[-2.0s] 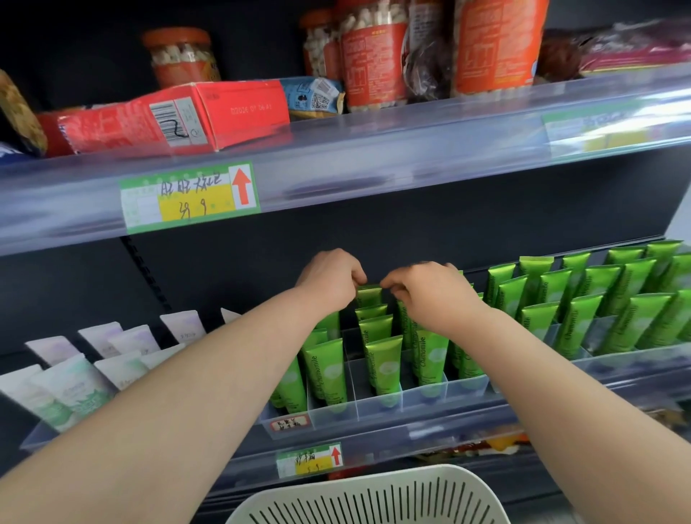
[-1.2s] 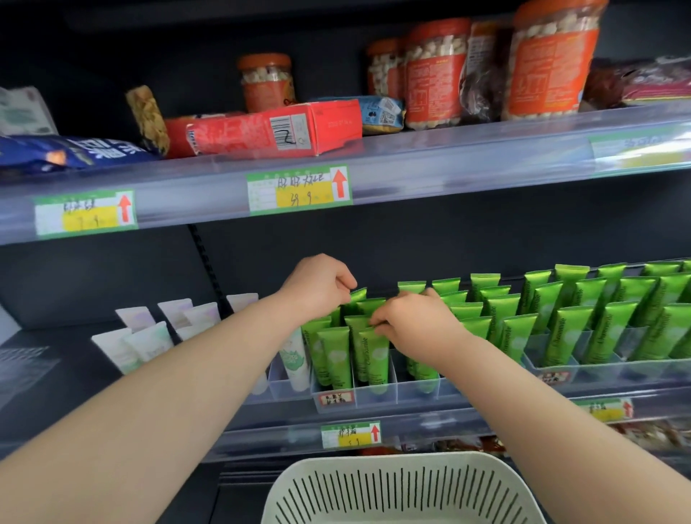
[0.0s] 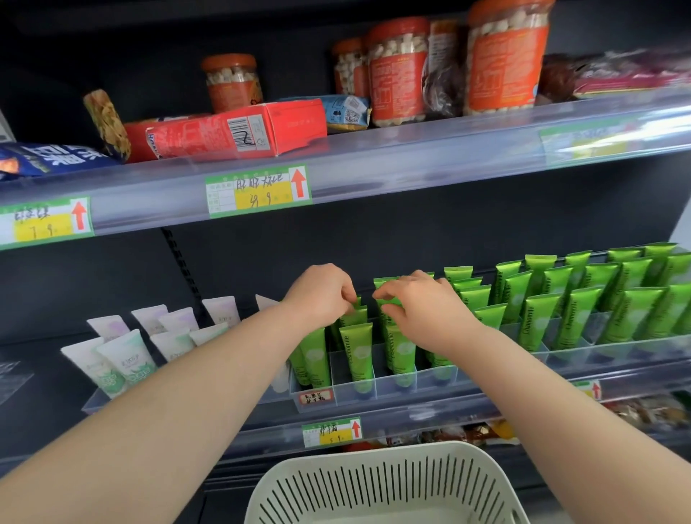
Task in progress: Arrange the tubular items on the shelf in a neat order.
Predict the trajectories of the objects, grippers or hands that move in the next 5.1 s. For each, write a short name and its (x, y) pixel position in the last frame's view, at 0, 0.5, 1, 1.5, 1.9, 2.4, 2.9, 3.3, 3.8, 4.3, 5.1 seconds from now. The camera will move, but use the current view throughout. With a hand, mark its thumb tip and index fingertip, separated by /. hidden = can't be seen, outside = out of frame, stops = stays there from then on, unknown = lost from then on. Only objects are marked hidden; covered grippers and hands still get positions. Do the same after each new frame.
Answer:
left hand: (353, 306)/(357, 303) (325, 289)/(339, 285) (343, 283)/(353, 282) (326, 283)/(334, 276) (288, 296)/(295, 291) (291, 320)/(298, 314) (301, 313)/(316, 310) (297, 300)/(305, 295) (306, 303)/(314, 302) (286, 296)/(303, 294) (283, 283)/(294, 279)
right hand: (383, 299)/(372, 287) (378, 292)/(367, 283) (381, 292)/(369, 283) (354, 300)/(341, 285) (326, 323)/(318, 334) (308, 326)/(309, 314) (329, 320)/(322, 289) (324, 321)/(323, 289) (329, 319)/(331, 288) (324, 321)/(331, 296) (301, 314)/(307, 293)

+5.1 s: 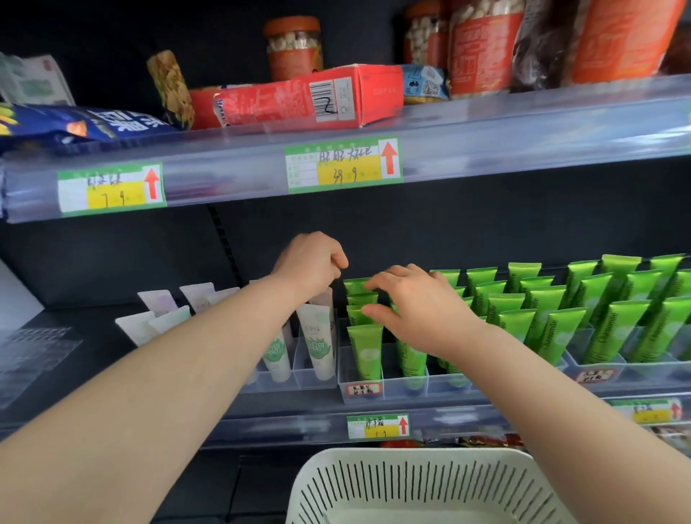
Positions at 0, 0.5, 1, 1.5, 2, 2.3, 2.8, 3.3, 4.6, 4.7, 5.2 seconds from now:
white tube with green leaf print: (275, 351) (275, 351) (267, 348) (263, 352) stops
pale lilac tube: (322, 297) (310, 290) (314, 290) (323, 294) (323, 294) (323, 294) (323, 294) (323, 294) (312, 297) (311, 298) hidden
left hand: (335, 269)/(346, 266) (269, 299)/(270, 295) (261, 309)/(270, 312) (207, 298)/(215, 289) (165, 314)/(188, 310) (163, 320)/(186, 317) (124, 317)/(153, 317) (127, 314)/(164, 301) (258, 282)/(273, 273) (249, 282)/(262, 272) (219, 289)/(230, 286)
right hand: (361, 303)/(363, 281) (315, 297)/(311, 296) (310, 307)/(299, 310) (243, 304)/(239, 294) (218, 312)/(221, 314) (220, 319)/(218, 320) (194, 316)/(193, 311) (195, 315)/(199, 297) (319, 284)/(301, 271) (311, 278)/(290, 264) (270, 282)/(259, 270)

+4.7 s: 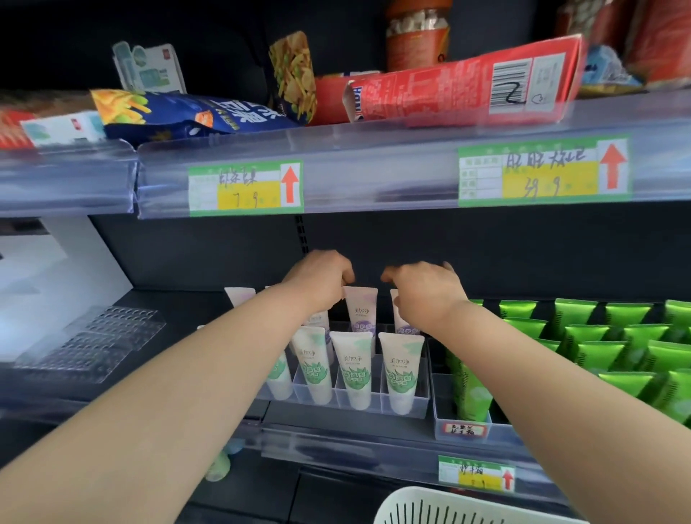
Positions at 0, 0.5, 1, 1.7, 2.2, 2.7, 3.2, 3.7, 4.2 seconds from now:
left hand: (338, 289)/(350, 278) (306, 293)/(316, 291) (307, 290)/(317, 280) (352, 315)/(363, 297) (435, 435)/(441, 392) (462, 474)/(473, 412) (399, 488)/(436, 447) (400, 470)/(439, 444) (406, 523)/(451, 474)
right hand: (407, 292)/(383, 273) (362, 292)/(349, 277) (359, 290)/(344, 274) (387, 321)/(367, 297) (511, 448)/(476, 413) (592, 503)/(570, 436) (568, 514)/(547, 464) (567, 502)/(541, 455) outside/(555, 501)

